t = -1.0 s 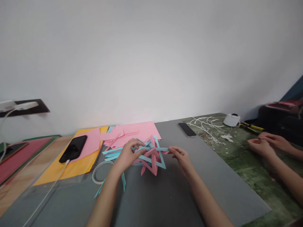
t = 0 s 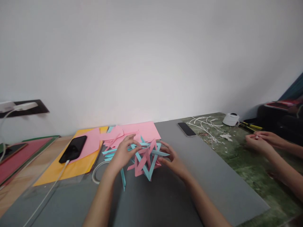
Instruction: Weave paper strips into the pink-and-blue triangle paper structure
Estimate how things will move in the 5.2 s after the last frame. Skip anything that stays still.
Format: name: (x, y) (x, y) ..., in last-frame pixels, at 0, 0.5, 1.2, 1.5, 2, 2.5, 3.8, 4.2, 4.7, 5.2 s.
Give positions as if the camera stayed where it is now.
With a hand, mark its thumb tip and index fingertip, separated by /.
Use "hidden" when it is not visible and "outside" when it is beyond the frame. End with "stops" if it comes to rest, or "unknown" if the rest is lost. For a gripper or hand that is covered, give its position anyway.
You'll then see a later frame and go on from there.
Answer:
pink-and-blue triangle paper structure: (146, 158) (143, 158) (145, 154) (146, 154) (146, 157) (151, 156) (155, 157) (152, 158) (153, 155) (149, 160)
folded blue paper strip: (159, 153) (155, 153) (155, 144) (155, 144) (157, 149) (159, 147) (164, 148) (162, 148) (163, 147) (157, 151)
left hand: (140, 147)/(141, 148) (140, 148)/(140, 149) (140, 143)/(140, 145) (141, 144)/(142, 145) (142, 144)/(142, 145) (145, 148)/(145, 150) (142, 145)/(141, 143) (142, 143)/(139, 142) (142, 145)/(139, 140) (142, 145)/(140, 142)
right hand: (161, 160)/(161, 141) (159, 167)/(165, 139) (158, 157)/(158, 159) (156, 159)/(155, 155) (156, 157)/(155, 159) (159, 155)/(161, 153) (168, 151)/(164, 146) (165, 151)/(163, 148) (166, 150)/(165, 148) (162, 153)/(163, 152)

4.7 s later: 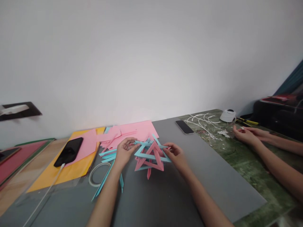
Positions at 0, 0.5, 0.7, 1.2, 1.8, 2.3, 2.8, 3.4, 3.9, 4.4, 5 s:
pink-and-blue triangle paper structure: (151, 155) (147, 160) (145, 161) (145, 159) (148, 158) (150, 157) (151, 156) (148, 157) (148, 156) (151, 152) (151, 151)
folded blue paper strip: (161, 146) (155, 150) (157, 152) (157, 152) (157, 150) (160, 149) (160, 148) (158, 148) (159, 147) (163, 147) (162, 146)
left hand: (140, 145)/(136, 140) (139, 146)/(138, 142) (138, 146)/(137, 143) (137, 146)/(138, 141) (142, 164)/(139, 136) (148, 166)/(143, 137) (148, 165)/(143, 137) (148, 158)/(143, 139) (147, 155)/(142, 137) (132, 140)/(137, 133) (133, 138)/(135, 134)
right hand: (164, 149)/(163, 147) (160, 152)/(161, 152) (159, 154)/(160, 152) (160, 155)/(157, 153) (161, 153)/(159, 150) (163, 152)/(162, 147) (163, 150)/(161, 149) (161, 150)/(160, 149) (162, 151)/(161, 147) (165, 148)/(162, 146) (165, 148)/(163, 145)

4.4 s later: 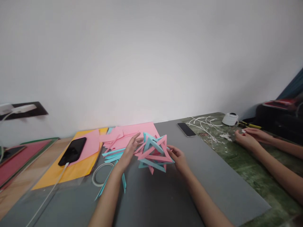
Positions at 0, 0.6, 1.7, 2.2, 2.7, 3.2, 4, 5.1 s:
pink-and-blue triangle paper structure: (154, 153) (153, 152) (152, 159) (152, 160) (151, 159) (145, 157) (138, 144) (154, 147)
folded blue paper strip: (165, 148) (165, 147) (164, 150) (163, 151) (163, 150) (169, 143) (170, 140) (168, 136)
left hand: (136, 141)/(141, 134) (137, 139)/(138, 135) (146, 163)/(146, 141) (147, 164)/(148, 144) (147, 166)/(147, 143) (141, 159)/(141, 141) (129, 143)/(132, 137) (140, 145)/(140, 139)
right hand: (168, 150)/(165, 147) (167, 149)/(165, 147) (166, 152)/(166, 150) (166, 153)/(166, 151) (167, 151)/(166, 150) (180, 145)/(179, 145) (181, 145)/(180, 144) (172, 146)/(168, 144)

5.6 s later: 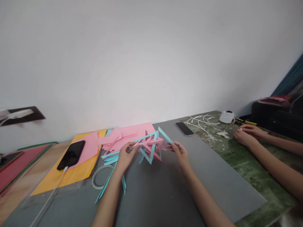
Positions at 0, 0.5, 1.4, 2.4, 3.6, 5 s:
pink-and-blue triangle paper structure: (150, 147) (152, 150) (150, 154) (151, 159) (145, 160) (148, 158)
folded blue paper strip: (166, 136) (154, 151) (147, 160) (164, 147) (159, 149) (159, 146)
left hand: (139, 146)/(138, 144) (140, 151)/(140, 145) (142, 148)/(144, 146) (147, 153)/(148, 152) (139, 150)/(140, 151) (140, 150)/(140, 151)
right hand: (173, 144)/(171, 143) (168, 151)/(165, 150) (163, 158)/(159, 156) (177, 145)/(173, 144) (164, 155)/(164, 148) (160, 155)/(158, 156)

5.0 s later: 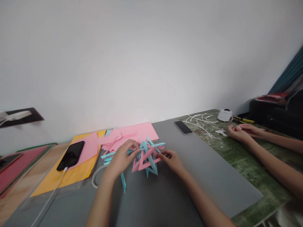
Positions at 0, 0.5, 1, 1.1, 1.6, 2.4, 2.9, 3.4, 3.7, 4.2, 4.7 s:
pink-and-blue triangle paper structure: (147, 157) (148, 156) (149, 156) (149, 156) (144, 163) (147, 159) stops
folded blue paper strip: (157, 145) (157, 146) (159, 149) (160, 149) (142, 148) hidden hidden hidden hidden hidden hidden
left hand: (138, 150)/(139, 151) (137, 147)/(138, 149) (138, 147)/(138, 147) (138, 147)/(138, 147) (137, 147)/(137, 148) (138, 145)/(140, 145) (138, 144)/(141, 145) (137, 144)/(139, 144) (136, 143)/(139, 143) (137, 144)/(139, 142) (138, 144)/(140, 140)
right hand: (159, 154)/(158, 156) (160, 153)/(158, 154) (162, 151)/(161, 150) (162, 152)/(161, 151) (142, 150)/(139, 145) (141, 142)/(140, 143) stops

